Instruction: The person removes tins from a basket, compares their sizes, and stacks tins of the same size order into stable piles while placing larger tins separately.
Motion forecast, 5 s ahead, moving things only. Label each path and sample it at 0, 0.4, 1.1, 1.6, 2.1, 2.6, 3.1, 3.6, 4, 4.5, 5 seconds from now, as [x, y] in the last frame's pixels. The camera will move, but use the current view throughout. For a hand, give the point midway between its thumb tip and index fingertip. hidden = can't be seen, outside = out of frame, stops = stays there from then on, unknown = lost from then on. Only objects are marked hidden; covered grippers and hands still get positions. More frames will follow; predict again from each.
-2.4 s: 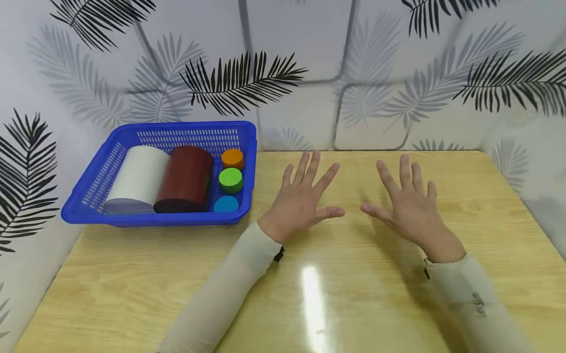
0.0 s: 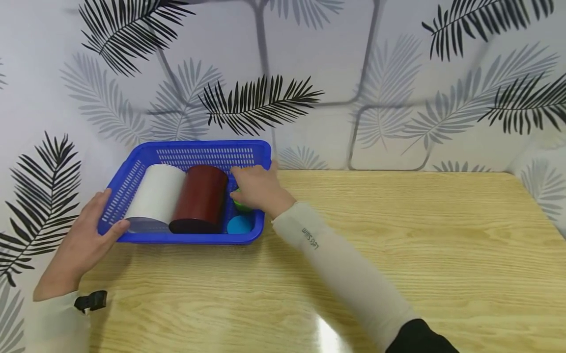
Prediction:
small green round tin: [240, 205] [236, 199] [232, 184] [252, 165] [295, 158] [308, 165] [315, 174] [314, 177] stops
right hand: [237, 182] [243, 194] [240, 188] [253, 159] [292, 157] [306, 164] [312, 173] [312, 177] [311, 164] [263, 174] [234, 209]

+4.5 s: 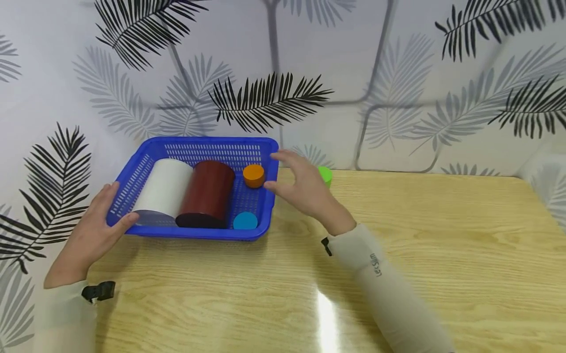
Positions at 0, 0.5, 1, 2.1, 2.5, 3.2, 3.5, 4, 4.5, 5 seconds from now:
small blue round tin: [245, 222] [245, 222] [238, 221] [237, 192] [242, 183] [289, 151] [309, 146] [320, 154] [323, 164] [322, 167]
right hand: [270, 171] [240, 206] [245, 203] [242, 190] [245, 180] [288, 151] [305, 146] [317, 153] [319, 164] [319, 167]

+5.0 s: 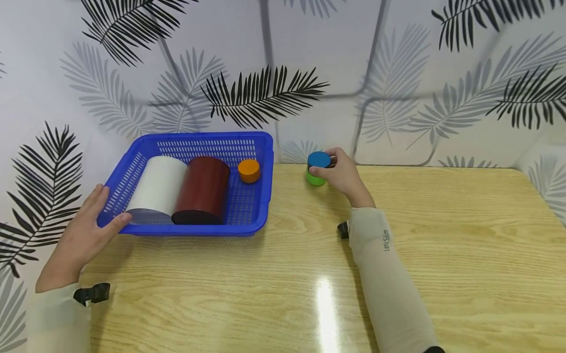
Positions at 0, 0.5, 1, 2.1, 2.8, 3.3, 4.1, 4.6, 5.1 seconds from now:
small orange round tin: [249, 171] [249, 171] [249, 171] [249, 171] [249, 171] [243, 175] [240, 171] [239, 155] [251, 153]
right hand: [316, 163] [316, 163] [316, 158] [260, 140] [244, 153] [244, 165] [246, 167] [243, 155] [254, 150]

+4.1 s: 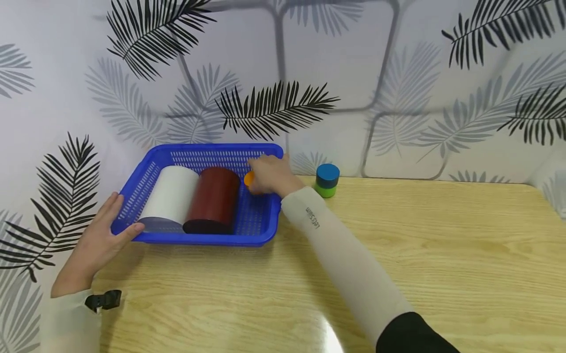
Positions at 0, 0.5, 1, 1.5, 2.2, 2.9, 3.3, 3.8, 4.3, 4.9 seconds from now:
small orange round tin: [251, 180] [251, 165] [262, 164] [285, 161] [322, 148] [331, 156] [330, 161] stops
right hand: [256, 177] [253, 165] [264, 160] [284, 158] [317, 146] [325, 154] [325, 160] [325, 162] [325, 163] [328, 153]

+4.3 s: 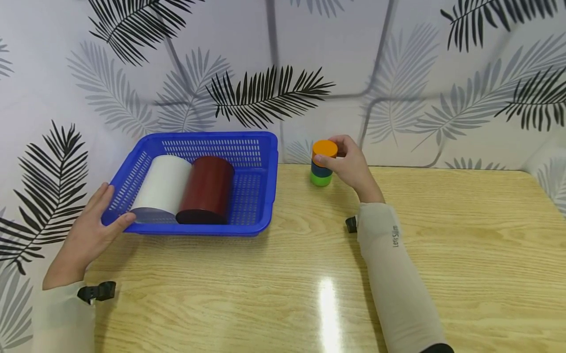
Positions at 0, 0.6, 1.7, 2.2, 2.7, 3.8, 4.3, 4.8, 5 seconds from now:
large dark red tin: [205, 190] [205, 190] [205, 190] [205, 190] [205, 190] [210, 191] [211, 181] [185, 153] [172, 140]
right hand: [321, 152] [323, 142] [265, 116] [221, 121] [207, 127] [213, 164] [211, 160] [194, 137] [185, 130]

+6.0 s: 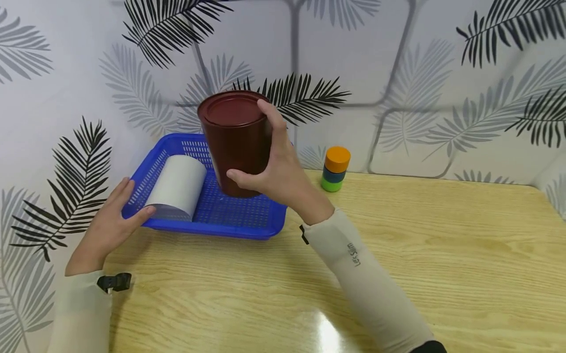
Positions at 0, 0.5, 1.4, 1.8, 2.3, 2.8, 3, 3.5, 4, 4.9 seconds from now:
large dark red tin: [238, 144] [275, 161] [352, 174] [394, 168] [432, 162] [433, 171] [434, 174] [428, 176] [432, 175] [432, 175]
right hand: [248, 144] [282, 166] [355, 176] [394, 173] [427, 165] [426, 170] [428, 174] [426, 177] [436, 160] [323, 150]

